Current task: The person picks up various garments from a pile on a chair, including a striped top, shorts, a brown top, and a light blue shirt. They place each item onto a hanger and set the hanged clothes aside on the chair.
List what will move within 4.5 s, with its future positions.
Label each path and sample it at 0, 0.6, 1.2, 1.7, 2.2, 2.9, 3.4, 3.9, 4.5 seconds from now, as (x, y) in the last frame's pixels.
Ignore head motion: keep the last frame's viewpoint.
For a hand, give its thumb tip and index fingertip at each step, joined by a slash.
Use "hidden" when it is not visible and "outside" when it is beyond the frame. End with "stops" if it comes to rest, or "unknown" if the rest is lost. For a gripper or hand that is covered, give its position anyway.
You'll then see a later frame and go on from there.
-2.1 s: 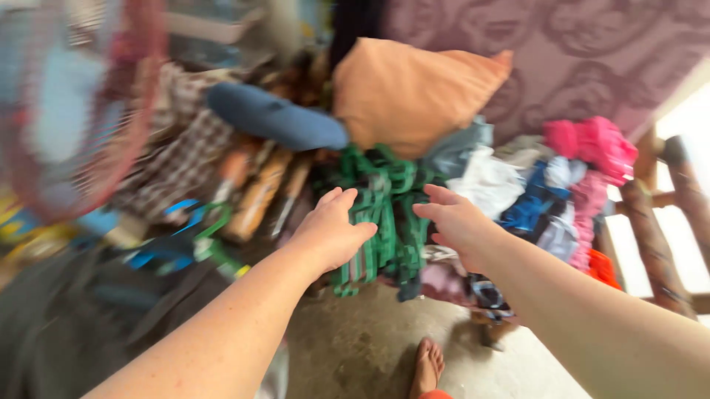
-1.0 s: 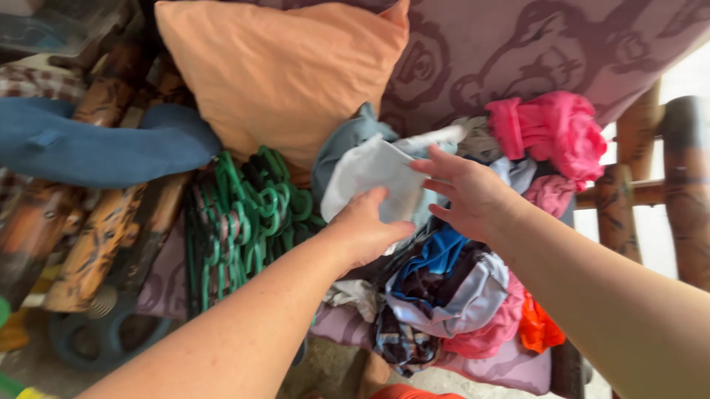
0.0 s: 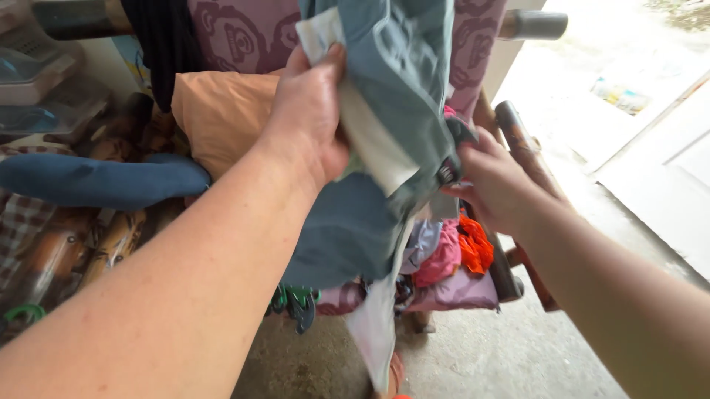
blue-gray shorts with white pockets: (372, 166) (582, 392) outside outside outside outside outside outside outside
left hand: (339, 40)/(343, 18) (466, 328)/(378, 255) outside/(579, 371) outside outside outside outside outside (129, 355)/(166, 345)
right hand: (447, 156)/(445, 127) (665, 305)/(627, 283) outside/(706, 339) outside outside/(706, 299) outside/(709, 304) outside (499, 266)/(458, 275) (276, 242)/(253, 241)

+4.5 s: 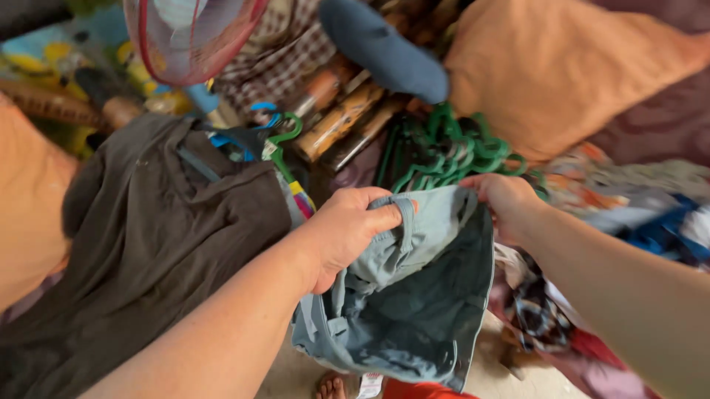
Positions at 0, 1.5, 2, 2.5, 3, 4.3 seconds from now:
blue-gray shorts with white pockets: (405, 283) (409, 300) outside outside outside outside
black plastic hanger: hidden (466, 133) (681, 309) outside outside outside
left hand: (411, 204)/(415, 214) (417, 237)/(419, 243) (470, 313)/(468, 308) outside outside unknown
right hand: (482, 200)/(461, 185) (533, 139)/(532, 132) outside outside outside outside

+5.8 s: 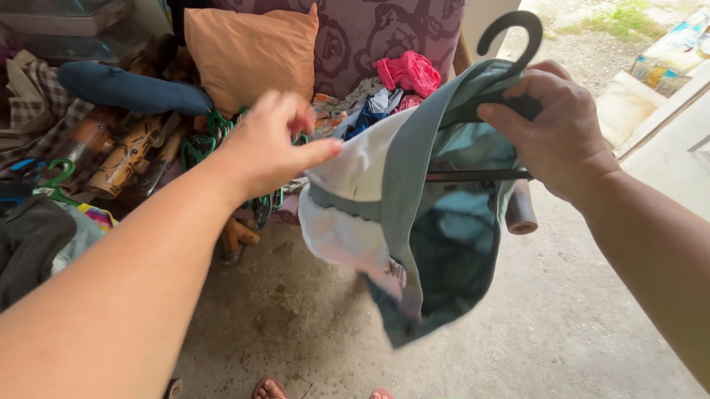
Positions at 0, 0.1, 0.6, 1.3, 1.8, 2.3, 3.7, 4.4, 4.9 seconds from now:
blue-gray shorts with white pockets: (410, 205) (410, 200) (382, 210) (343, 214) (313, 251) (216, 293) outside outside outside
black plastic hanger: (483, 122) (471, 116) (467, 78) (338, 145) (336, 166) (155, 190) outside hidden hidden
left hand: (335, 152)/(307, 124) (375, 148)/(357, 103) (380, 112)/(376, 104) (234, 179)/(244, 142) (222, 205)/(229, 174) (43, 274)/(13, 255) outside (111, 150)/(97, 134) (265, 121)/(261, 109)
right hand: (485, 109)/(500, 102) (478, 108)/(490, 94) (458, 148)/(524, 112) (503, 128)/(486, 116) (419, 181)/(388, 135) (229, 217)/(224, 185) (2, 222)/(3, 218) (142, 139)/(147, 146) (331, 137)/(342, 144)

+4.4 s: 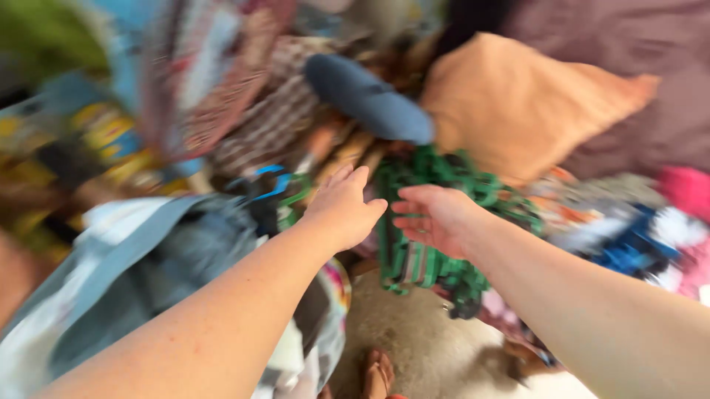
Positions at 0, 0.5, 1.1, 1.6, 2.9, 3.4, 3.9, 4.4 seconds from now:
light blue shirt with dark collar: (632, 244) (632, 244) (638, 266) (669, 229) outside outside outside outside
left hand: (382, 205)/(362, 166) (574, 229)/(552, 193) (611, 262)/(598, 246) outside outside outside outside outside
right hand: (407, 191)/(401, 194) (619, 261)/(617, 267) (635, 241)/(616, 246) (644, 271)/(641, 236) outside outside outside outside

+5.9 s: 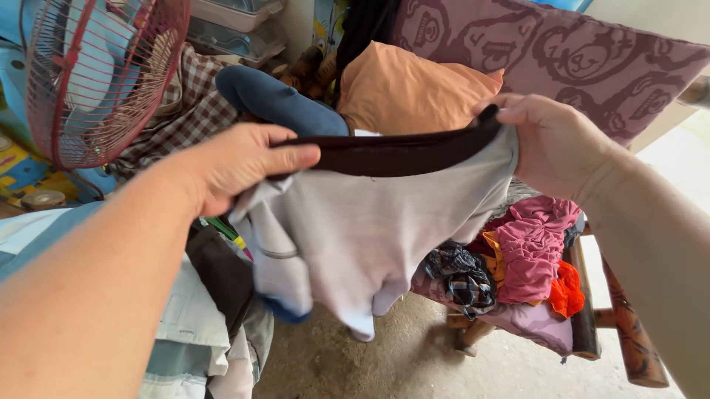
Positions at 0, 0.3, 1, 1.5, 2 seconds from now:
light blue shirt with dark collar: (366, 216) (360, 223) (339, 217) (325, 222) (346, 213)
green plastic hanger: hidden hidden hidden (347, 183) (431, 118)
left hand: (314, 152)/(314, 162) (310, 141)/(310, 141) (304, 175)/(304, 182) (299, 197)/(302, 188) (317, 155)/(320, 153)
right hand: (502, 112)/(486, 106) (462, 161)/(457, 163) (368, 178)/(362, 185) (363, 175)/(363, 177) (477, 131)/(495, 109)

